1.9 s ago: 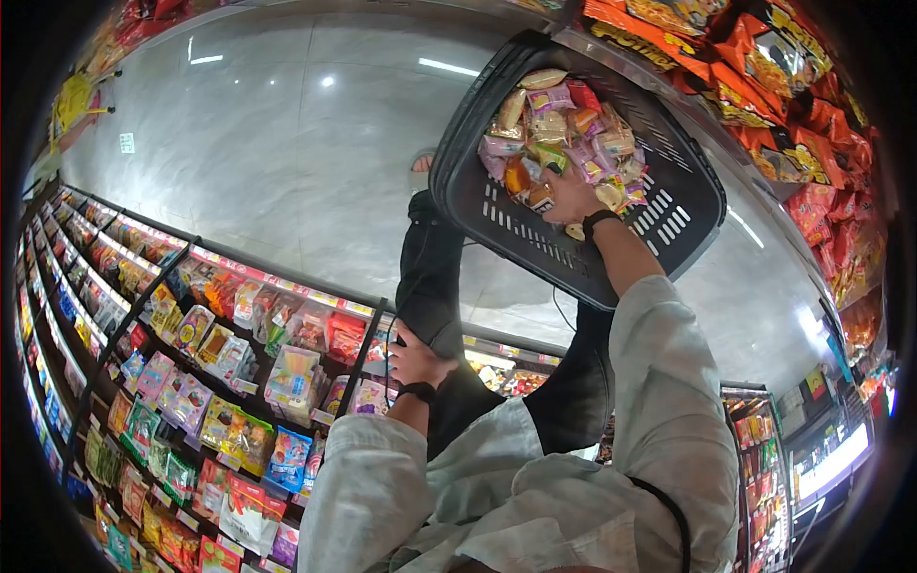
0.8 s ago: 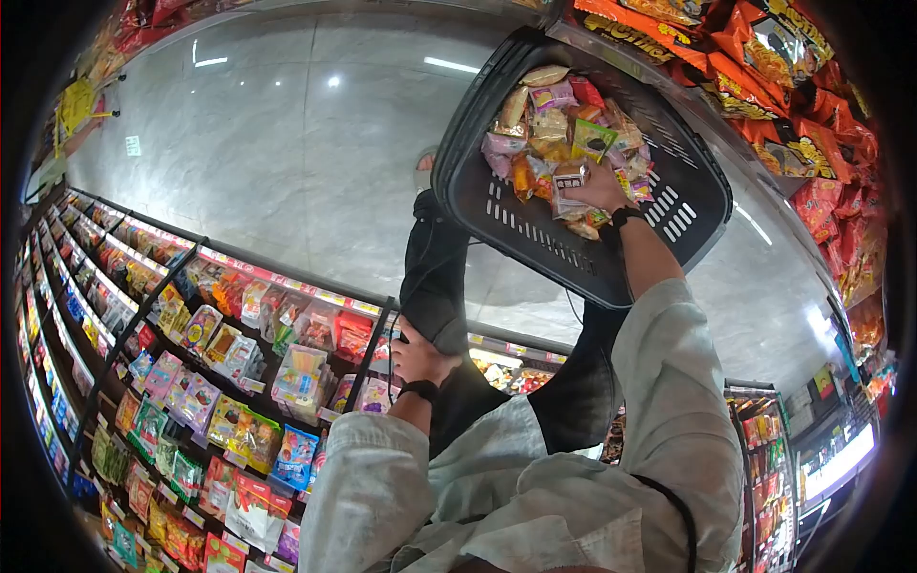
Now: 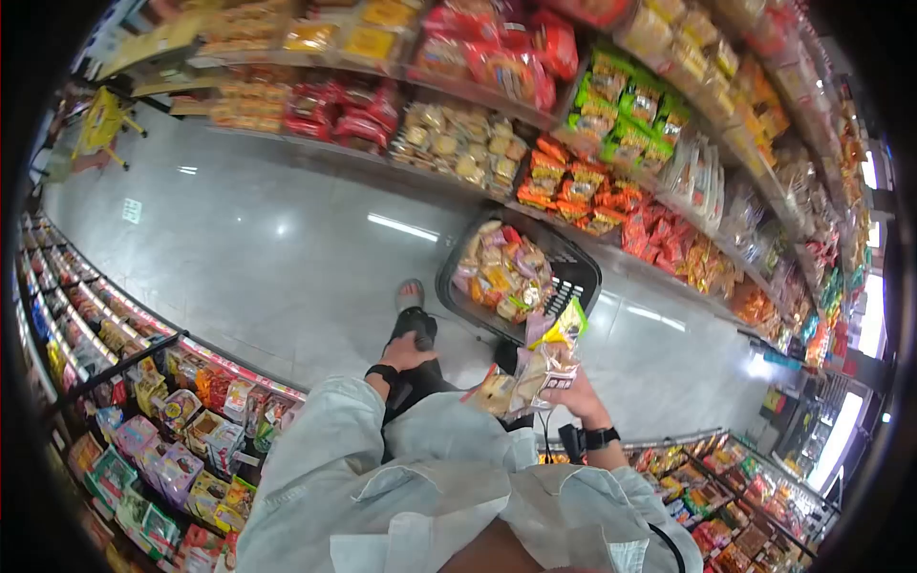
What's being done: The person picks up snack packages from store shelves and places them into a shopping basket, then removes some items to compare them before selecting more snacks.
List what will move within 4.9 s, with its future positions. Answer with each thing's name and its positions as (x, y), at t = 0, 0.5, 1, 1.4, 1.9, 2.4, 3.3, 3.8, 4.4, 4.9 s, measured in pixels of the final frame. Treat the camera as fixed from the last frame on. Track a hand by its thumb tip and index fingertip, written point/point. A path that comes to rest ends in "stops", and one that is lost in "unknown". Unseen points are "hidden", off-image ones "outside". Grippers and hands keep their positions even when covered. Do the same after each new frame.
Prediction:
round cracker in clear red-edged wrapper: (494, 391) (432, 454) (389, 485) (281, 391) (320, 361) (401, 396) (656, 462) (720, 426) (756, 389) (769, 387)
green and yellow snack packet: (563, 327) (513, 383) (484, 405) (423, 382) (392, 417) (492, 480) (625, 516) (706, 467) (752, 428) (765, 421)
bunch of clear pastry packet and pink packet: (546, 372) (489, 435) (458, 454) (398, 440) (353, 457) (434, 504) (593, 531) (686, 481) (741, 440) (758, 428)
left hand: (436, 360)/(410, 331) (451, 482)/(456, 412) (395, 487)/(407, 436) (269, 381)/(282, 340) (314, 358)/(334, 339) (396, 389)/(406, 370) (658, 458)/(660, 448) (722, 427)/(720, 410) (755, 394)/(756, 379) (775, 386)/(770, 375)
right hand: (540, 399)/(542, 352) (480, 465)/(471, 407) (455, 478)/(448, 413) (381, 473)/(383, 402) (327, 485)/(350, 424) (404, 526)/(435, 481) (582, 544)/(606, 518) (680, 491)/(693, 468) (741, 448)/(746, 430) (759, 434)/(762, 420)

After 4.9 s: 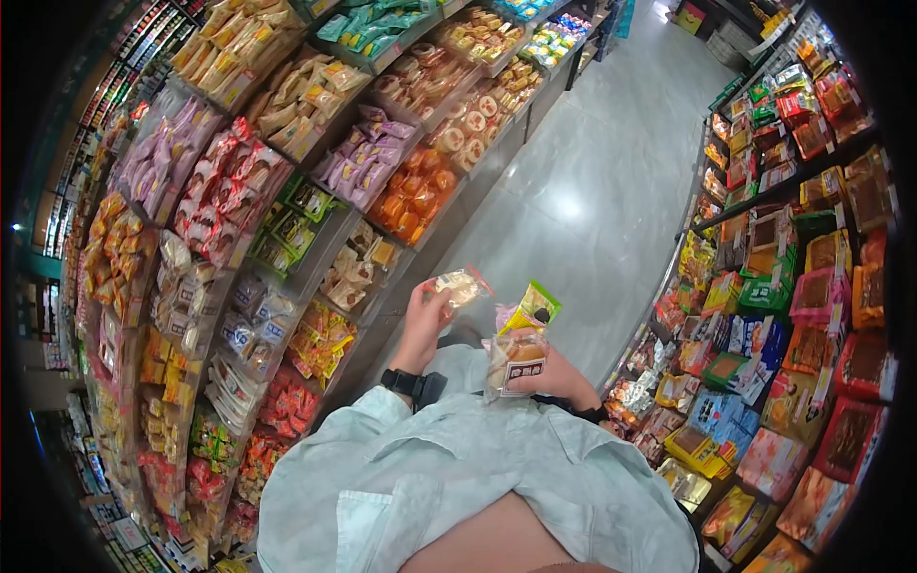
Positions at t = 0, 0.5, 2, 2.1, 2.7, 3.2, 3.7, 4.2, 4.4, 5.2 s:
round cracker in clear red-edged wrapper: (460, 288) (459, 132) hidden hidden hidden hidden hidden hidden hidden hidden
green and yellow snack packet: (533, 309) (549, 153) (503, 11) (500, 10) (497, 43) (483, 58) (517, 71) (545, 106) (554, 148) (555, 326)
bunch of clear pastry packet and pink packet: (517, 360) (536, 192) (516, 23) (514, 22) (518, 50) (526, 63) (567, 65) (591, 88) (597, 123) (601, 240)
left hand: (447, 290)/(438, 281) (445, 138)/(439, 139) (437, 78)/(450, 79) (458, 40)/(469, 52) (495, 54)/(497, 60) (478, 69)/(482, 67) (516, 74)/(516, 68) (547, 115)/(542, 101) (559, 161)/(548, 148) (560, 338)/(533, 311)
right hand: (509, 387)/(509, 341) (527, 211)/(529, 180) (523, 25)/(505, 24) (521, 24)/(501, 25) (526, 54)/(502, 54) (543, 71)/(510, 65) (588, 70)/(551, 70) (609, 88)/(571, 92) (619, 120)/(576, 131) (628, 229)/(585, 253)

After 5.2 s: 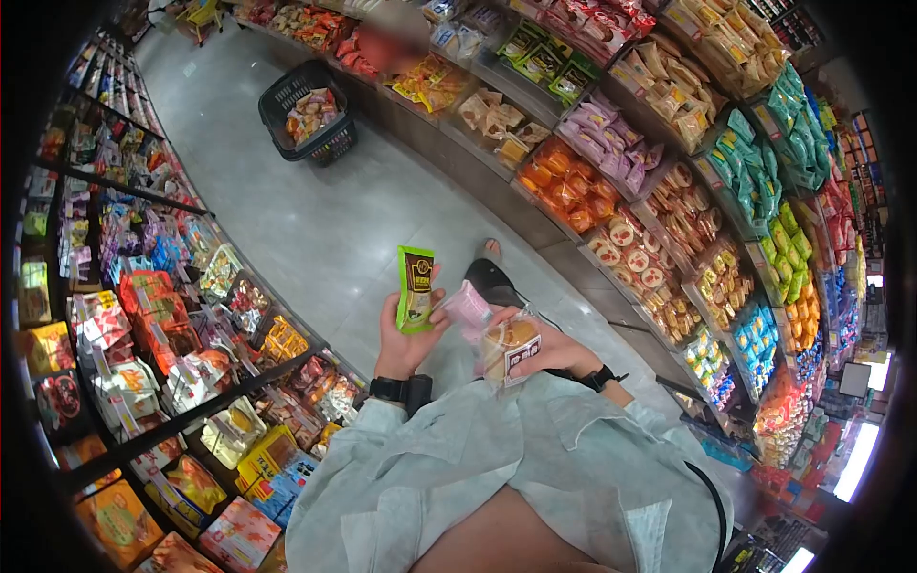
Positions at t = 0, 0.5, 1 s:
green and yellow snack packet: (415, 288) (440, 153) (528, 91)
bunch of clear pastry packet and pink packet: (504, 345) (535, 171) (592, 125)
left hand: (402, 290)/(435, 267) (434, 144)/(450, 140) (527, 87)/(527, 87)
right hand: (513, 378)/(492, 326) (544, 197)/(516, 158) (584, 136)/(587, 117)

